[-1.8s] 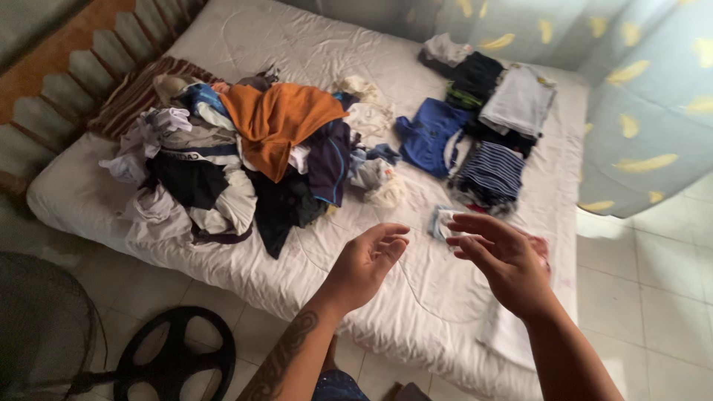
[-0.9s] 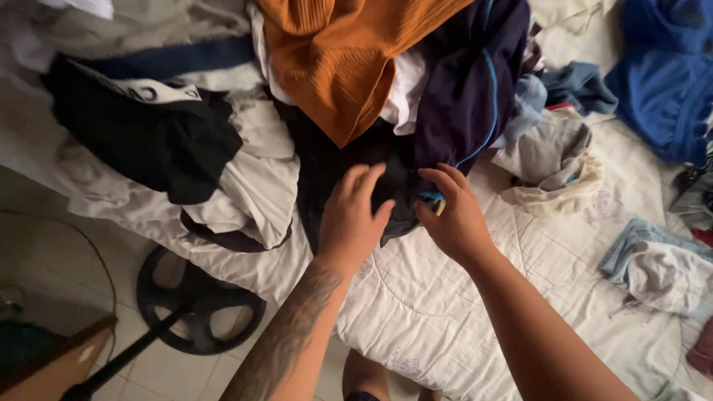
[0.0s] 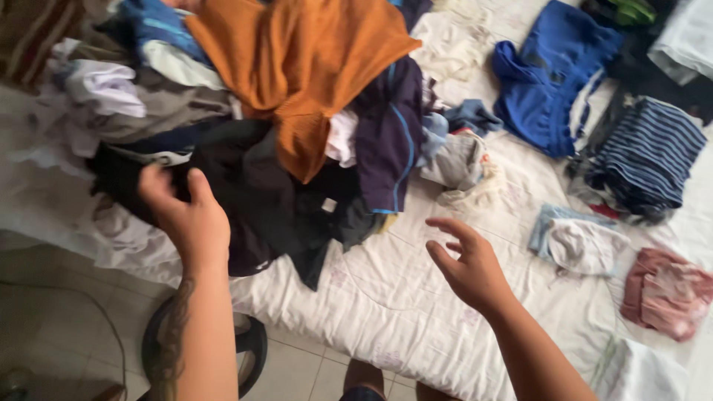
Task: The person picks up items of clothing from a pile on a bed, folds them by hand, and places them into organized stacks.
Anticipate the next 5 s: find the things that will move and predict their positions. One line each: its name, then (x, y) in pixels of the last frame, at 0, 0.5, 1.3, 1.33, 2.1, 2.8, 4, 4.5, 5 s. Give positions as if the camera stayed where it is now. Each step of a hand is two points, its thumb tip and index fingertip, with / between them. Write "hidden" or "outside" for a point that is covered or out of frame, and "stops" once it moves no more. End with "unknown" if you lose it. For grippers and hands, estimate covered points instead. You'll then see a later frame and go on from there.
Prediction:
purple jersey with blue trim: (390, 131) (390, 131) (512, 341) (515, 371) outside outside outside outside outside
olive green cloth: (388, 223) (412, 219) (458, 213) (457, 209) (468, 115) (353, 188) stops
left hand: (195, 167)/(180, 156) (401, 201)/(398, 171) (597, 249)/(579, 218) (612, 251)/(586, 213) unknown
right hand: (431, 244)/(429, 223) (463, 255)/(460, 240) (558, 342)/(569, 264) (571, 351)/(577, 288) outside unknown

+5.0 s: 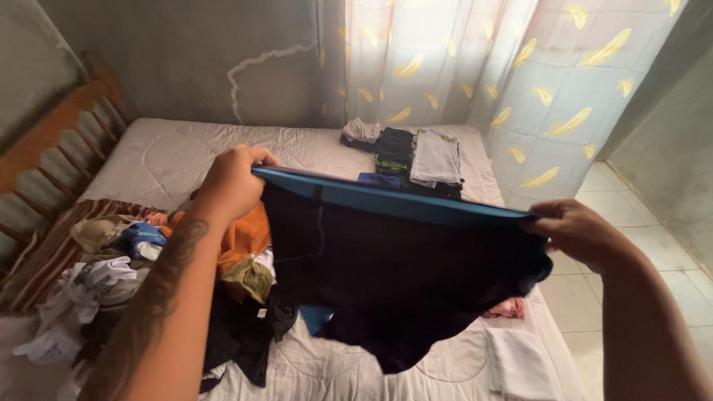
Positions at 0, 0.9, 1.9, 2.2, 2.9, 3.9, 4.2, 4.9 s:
purple jersey with blue trim: (396, 267) (421, 236) (357, 294) (390, 306) (392, 344) (392, 326) (396, 338) (401, 365)
left hand: (257, 177)/(275, 165) (276, 153)/(255, 155) (356, 152)/(356, 147) (447, 271)/(449, 267) (353, 400)/(340, 398) (349, 293)/(344, 291) (354, 325)/(353, 321) outside
right hand: (523, 223)/(523, 228) (564, 190)/(554, 194) (448, 347)/(439, 358) (503, 389)/(502, 397) outside/(508, 398) (441, 264)/(441, 262) (471, 303)/(470, 303) outside/(486, 390)

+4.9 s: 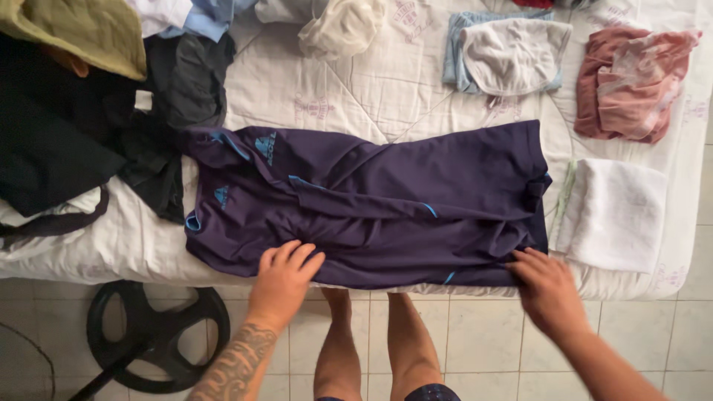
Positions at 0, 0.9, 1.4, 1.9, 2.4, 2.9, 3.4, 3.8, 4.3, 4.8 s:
purple jersey with blue trim: (373, 212) (361, 156) (436, 156) (355, 159) (364, 171) (491, 176) outside outside outside outside
left hand: (307, 274)/(320, 253) (240, 162)/(193, 136) (278, 154)/(266, 137) (310, 155)/(286, 139) (317, 169)/(301, 149) (405, 151)/(417, 121) outside outside outside outside
right hand: (518, 284)/(510, 261) (504, 166)/(520, 162) (564, 166)/(600, 132) (374, 164)/(399, 115) (437, 150)/(476, 145) (610, 183)/(582, 170) outside outside outside outside

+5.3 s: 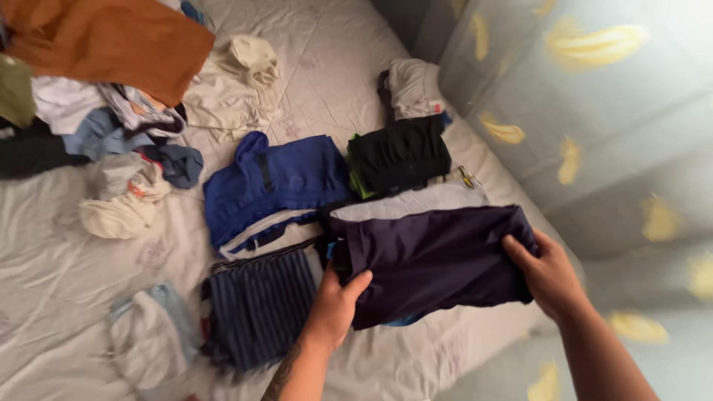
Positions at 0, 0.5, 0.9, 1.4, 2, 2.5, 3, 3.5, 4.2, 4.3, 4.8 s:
purple jersey with blue trim: (435, 265) (437, 235) (436, 226) (432, 214) stops
left hand: (367, 275)/(360, 250) (432, 234)/(414, 201) (429, 227)/(411, 196) (429, 225)/(404, 192) outside unknown
right hand: (507, 241)/(501, 236) (448, 224)/(455, 191) (447, 214)/(457, 181) (449, 210)/(456, 177) (409, 335)/(401, 278) unknown

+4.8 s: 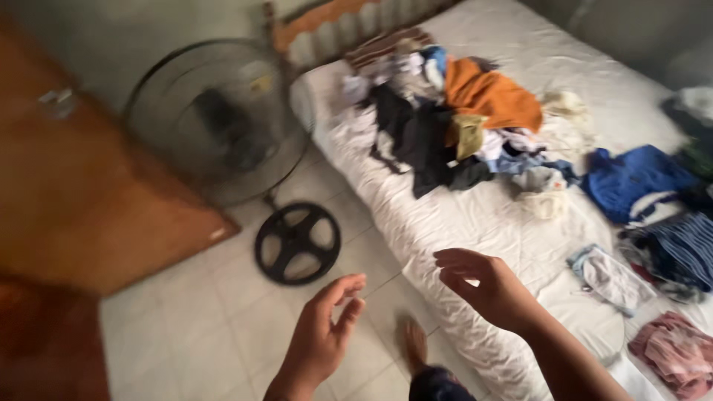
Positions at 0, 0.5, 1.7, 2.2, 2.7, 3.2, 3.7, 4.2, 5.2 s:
charcoal black garment with white tag: (459, 175) (459, 175) (480, 171) (510, 116) (580, 111) (568, 148) (551, 162) (583, 196) (550, 165)
left hand: (362, 300)/(360, 279) (439, 144)/(438, 147) (481, 161)/(482, 160) (541, 48)/(546, 60) (560, 37)/(564, 37) (614, 82)/(609, 93) (618, 140)/(606, 154) (616, 137)/(613, 143) (572, 124)/(577, 137)
right hand: (445, 277)/(437, 259) (488, 162)/(485, 153) (511, 188)/(513, 190) (554, 110)/(576, 79) outside (658, 103)/(652, 118) (577, 172)/(574, 171) (578, 141)/(581, 133) (589, 171)/(640, 134)

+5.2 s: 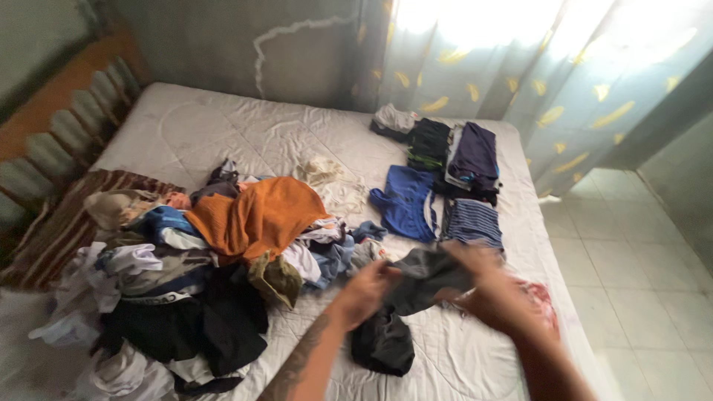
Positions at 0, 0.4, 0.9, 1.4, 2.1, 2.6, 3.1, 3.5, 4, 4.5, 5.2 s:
charcoal black garment with white tag: (401, 301) (404, 313) (406, 297) (395, 299) (457, 275) (407, 317) (454, 266) (447, 281) (427, 293) (391, 282) (447, 339)
left hand: (399, 272)/(404, 269) (375, 279)/(378, 269) (386, 266)/(396, 263) (479, 295)/(467, 300) (513, 355)/(509, 355) (373, 230)/(369, 234) (408, 297)/(409, 251) (410, 275)/(419, 269) (424, 286)/(431, 258) (418, 298)/(424, 290) (514, 387)/(527, 391)
right hand: (445, 300)/(449, 246) (437, 267)/(439, 262) (447, 255)/(447, 255) (415, 285)/(410, 276) (409, 283)/(405, 268) (422, 288)/(418, 268) (494, 258)/(482, 244) (537, 213)/(502, 207) (519, 234)/(515, 238) (414, 300)/(404, 299) (421, 293)/(405, 293)

